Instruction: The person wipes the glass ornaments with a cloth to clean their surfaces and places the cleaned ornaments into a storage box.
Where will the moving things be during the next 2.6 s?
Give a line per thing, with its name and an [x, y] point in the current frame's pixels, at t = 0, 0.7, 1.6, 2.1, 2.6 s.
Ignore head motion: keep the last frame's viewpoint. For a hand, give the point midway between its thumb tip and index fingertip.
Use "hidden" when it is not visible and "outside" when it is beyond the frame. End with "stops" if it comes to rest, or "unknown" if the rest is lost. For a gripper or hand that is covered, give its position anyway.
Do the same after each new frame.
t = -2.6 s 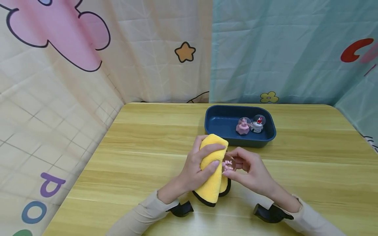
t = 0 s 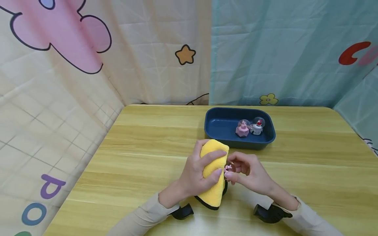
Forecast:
yellow cloth with black trim: [212, 174] [204, 177] [157, 175] [168, 183] [161, 182]
small glass globe ornament with pink base: [229, 169] [222, 172] [225, 125] [220, 127] [220, 124]
left hand: [221, 162] [214, 163] [170, 165] [185, 179] [179, 176]
right hand: [223, 171] [218, 170] [229, 125] [225, 126] [221, 121]

